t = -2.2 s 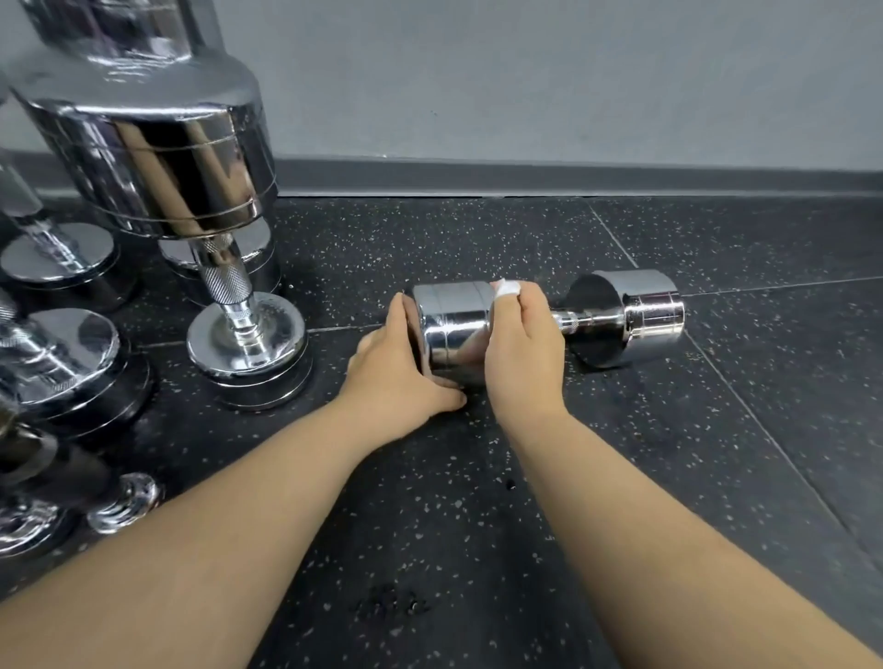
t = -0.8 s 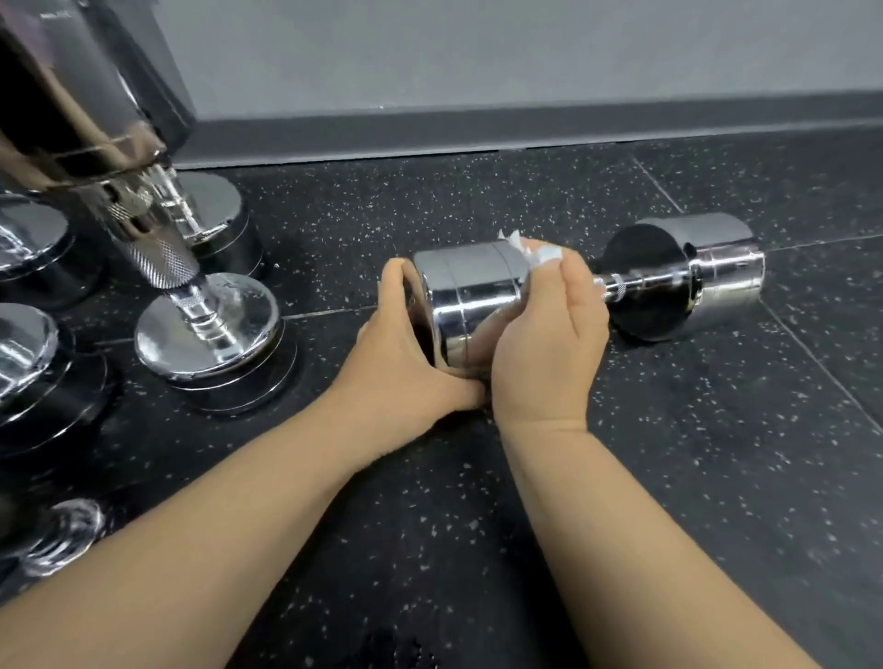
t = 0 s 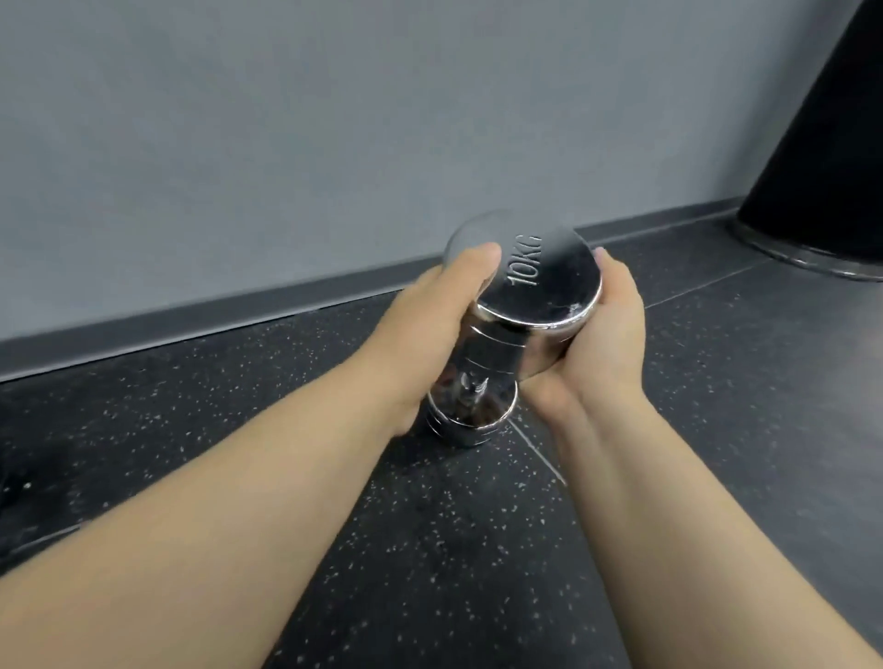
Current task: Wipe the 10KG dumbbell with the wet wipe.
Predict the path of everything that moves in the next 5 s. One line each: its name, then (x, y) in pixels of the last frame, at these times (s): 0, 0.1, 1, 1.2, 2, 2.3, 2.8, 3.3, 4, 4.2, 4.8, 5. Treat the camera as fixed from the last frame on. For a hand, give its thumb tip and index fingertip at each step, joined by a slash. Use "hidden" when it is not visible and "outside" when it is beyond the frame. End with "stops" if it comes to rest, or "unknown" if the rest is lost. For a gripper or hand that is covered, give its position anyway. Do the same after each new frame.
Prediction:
chrome 10KG dumbbell: (497, 331) (531, 328) (315, 449) (180, 572) outside outside stops
left hand: (505, 257)/(518, 297) (567, 255)/(567, 302) (198, 381)/(269, 399) outside/(4, 554) unknown
right hand: (564, 255)/(545, 250) (621, 240)/(579, 236) (235, 397)/(254, 383) outside unknown

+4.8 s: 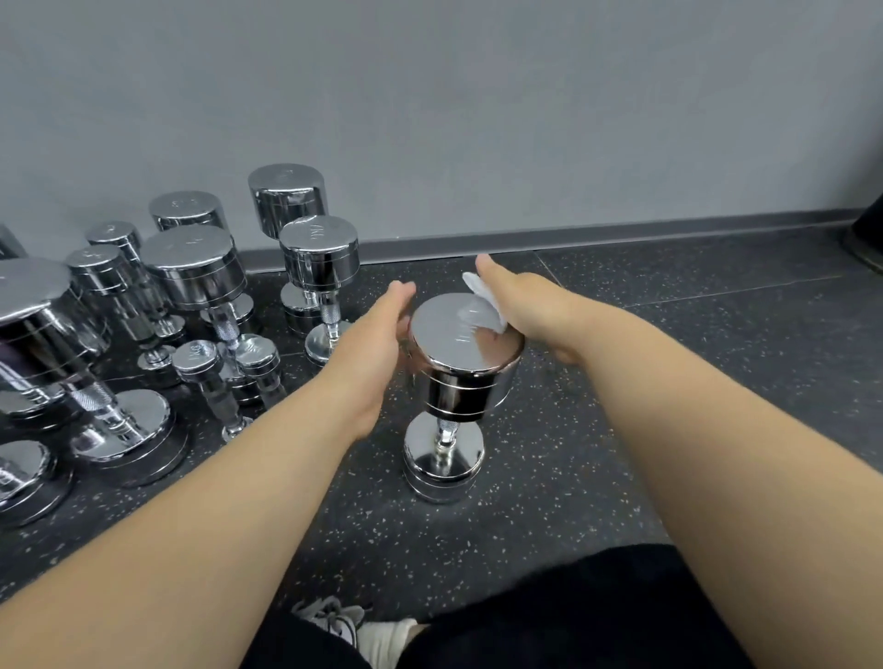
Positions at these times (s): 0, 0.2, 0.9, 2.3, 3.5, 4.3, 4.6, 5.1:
white wet wipe: (483, 294) (490, 290) (442, 295) (415, 377) (468, 377) (475, 415) (455, 405) (505, 335)
left hand: (404, 283)/(427, 290) (499, 274)/(509, 299) (424, 304)/(433, 318) (410, 354)/(428, 349) (429, 400)/(417, 386) (449, 421)/(437, 409) (395, 372)/(403, 376) (392, 376)/(401, 373)
right hand: (472, 251)/(467, 281) (508, 214)/(467, 272) (511, 310)/(475, 329) (517, 354)/(474, 370) (498, 362)/(500, 364) (490, 428)/(498, 414) (484, 412)/(501, 398) (525, 325)/(500, 308)

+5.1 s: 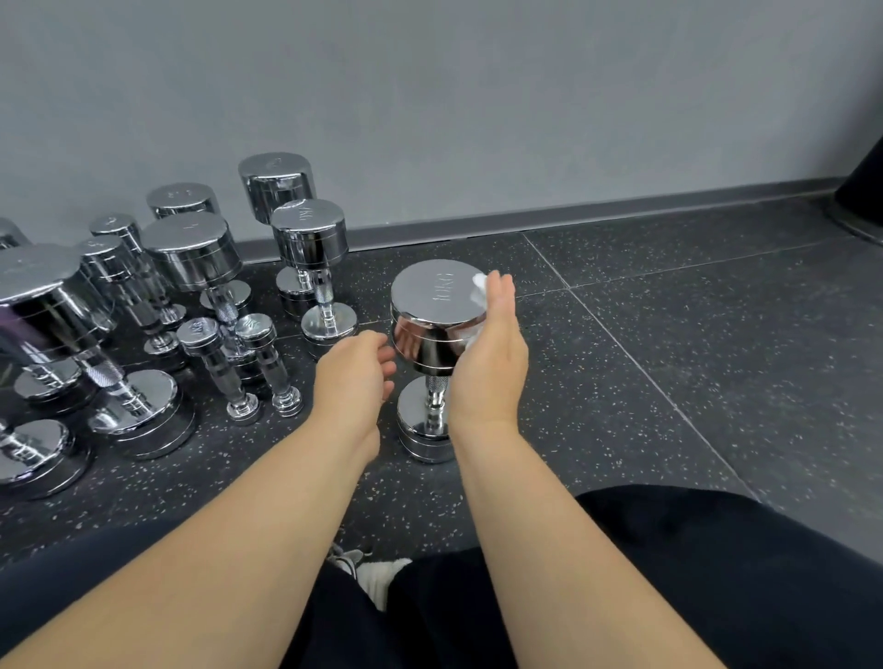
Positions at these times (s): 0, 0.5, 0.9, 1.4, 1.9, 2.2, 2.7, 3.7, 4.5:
white wet wipe: (479, 294) (463, 259) (448, 258) (461, 259) (481, 371) (442, 407) (483, 380) (437, 259) (399, 364)
left hand: (379, 338)/(387, 335) (389, 299)/(418, 291) (388, 290)/(420, 295) (381, 278)/(413, 295) (386, 296)/(417, 303) (412, 392)/(428, 370) (401, 362)/(406, 357) (408, 317)/(413, 313) (395, 349)/(412, 352)
right hand: (495, 282)/(474, 271) (520, 232)/(452, 266) (526, 216)/(442, 277) (499, 235)/(437, 278) (469, 350)/(457, 330) (426, 395)/(416, 363) (505, 328)/(460, 345) (502, 213)/(460, 269) (437, 288)/(466, 247)

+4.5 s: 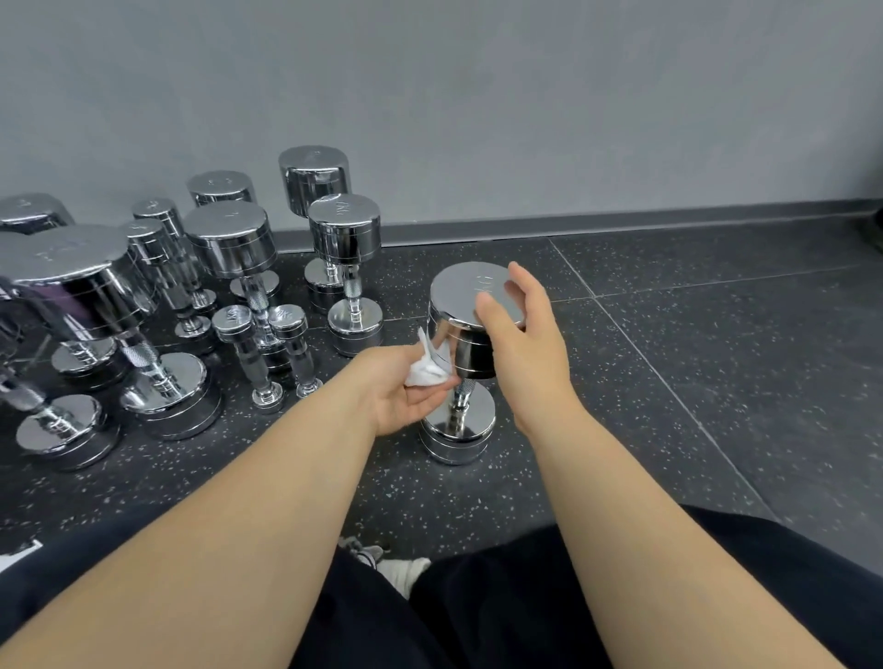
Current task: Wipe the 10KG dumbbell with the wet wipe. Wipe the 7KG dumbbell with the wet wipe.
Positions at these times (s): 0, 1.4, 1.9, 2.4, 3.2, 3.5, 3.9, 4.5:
chrome 10KG dumbbell: (469, 364) (469, 364) (472, 365) (471, 362) (570, 195) (584, 220) stops
white wet wipe: (430, 364) (482, 405) (467, 400) (475, 400) (566, 209) (599, 237) (603, 232) (570, 237)
left hand: (427, 349)/(445, 353) (429, 389)/(456, 402) (437, 321)/(451, 339) (475, 286)/(484, 299) (585, 135)/(590, 140) (601, 164)/(605, 179) (592, 160)/(592, 177) (572, 224)/(582, 240)
right hand: (478, 292)/(508, 252) (503, 386)/(488, 377) (481, 289)/(467, 315) (498, 294)/(473, 298) (613, 141)/(583, 144) (615, 172)/(593, 182) (610, 163)/(594, 189) (580, 220)/(595, 206)

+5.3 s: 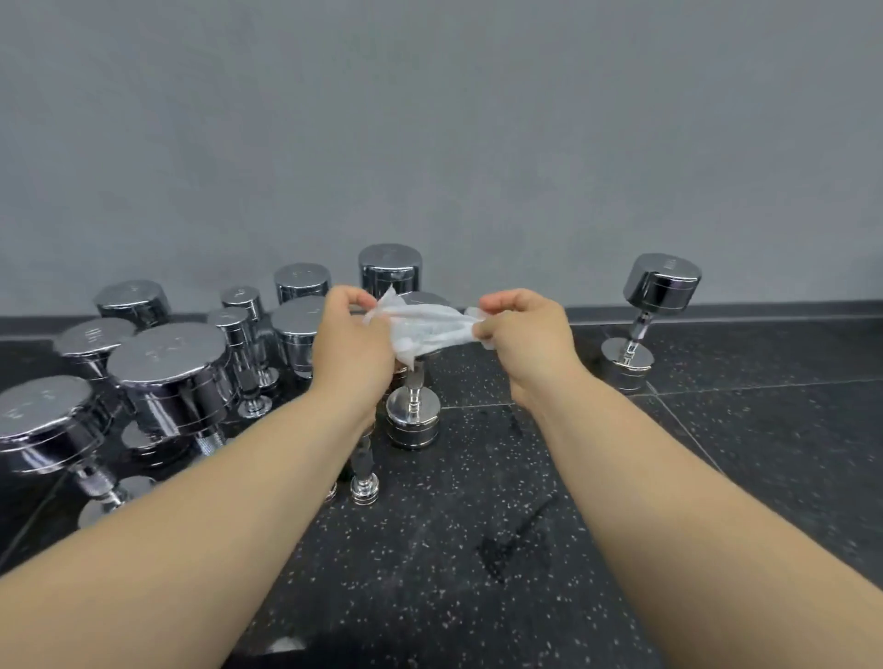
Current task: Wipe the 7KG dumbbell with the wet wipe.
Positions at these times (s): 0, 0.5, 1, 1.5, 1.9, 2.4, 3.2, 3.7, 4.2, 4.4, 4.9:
white wet wipe: (428, 327) (456, 286) (445, 303) (539, 459) (576, 431) (620, 459) (572, 392) (564, 406) (546, 412) (545, 388) (514, 420)
chrome 7KG dumbbell: (417, 370) (417, 370) (416, 367) (478, 463) (526, 463) (555, 538) (528, 460) stops
left hand: (373, 326)/(383, 302) (380, 278)/(382, 254) (414, 304)/(420, 327) (477, 427)/(492, 461) (529, 398)/(525, 441) (548, 442)/(554, 445) (530, 375)/(530, 392) (558, 397)/(564, 401) (550, 417)/(528, 417) (562, 376)/(527, 381) (525, 411)/(525, 403)
right hand: (481, 334)/(478, 305) (466, 294)/(461, 272) (440, 316)/(425, 329) (526, 446)/(507, 450) (554, 438)/(543, 421) (616, 472)/(584, 466) (573, 395)/(546, 398) (567, 415)/(604, 358) (581, 418)/(536, 409) (586, 417)/(538, 401) (575, 420)/(540, 401)

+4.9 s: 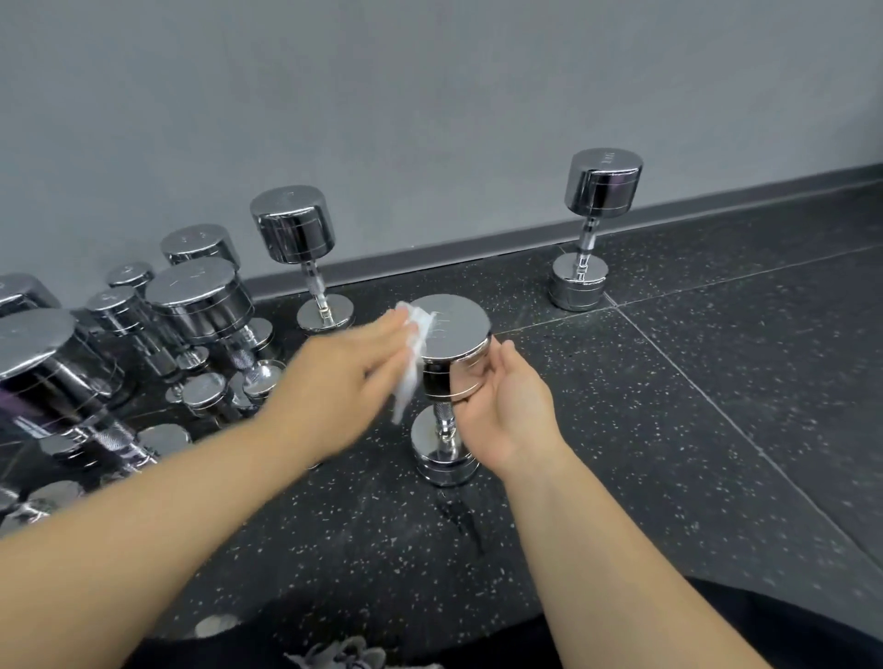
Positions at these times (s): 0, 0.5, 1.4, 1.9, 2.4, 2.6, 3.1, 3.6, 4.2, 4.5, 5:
white wet wipe: (411, 356) (420, 375) (458, 304) (424, 400) (419, 408) (443, 422) (506, 363) (447, 291) (480, 301) hidden hidden
left hand: (415, 343)/(427, 335) (393, 337)/(429, 365) (465, 324)/(447, 282) (406, 340)/(421, 365) (396, 375)/(402, 349) (437, 384)/(430, 371) (396, 341)/(423, 337) (358, 325)/(391, 325) (288, 318)/(316, 305) (269, 332)/(292, 316) (287, 335)/(306, 321)
right hand: (499, 344)/(462, 331) (505, 344)/(460, 331) (549, 353)/(505, 353) (540, 342)/(494, 342) (491, 380)/(458, 399) (439, 400)/(407, 403) (471, 342)/(467, 335) (454, 224)/(437, 288) (365, 255)/(407, 305) (354, 279)/(397, 325) (409, 294)/(428, 320)

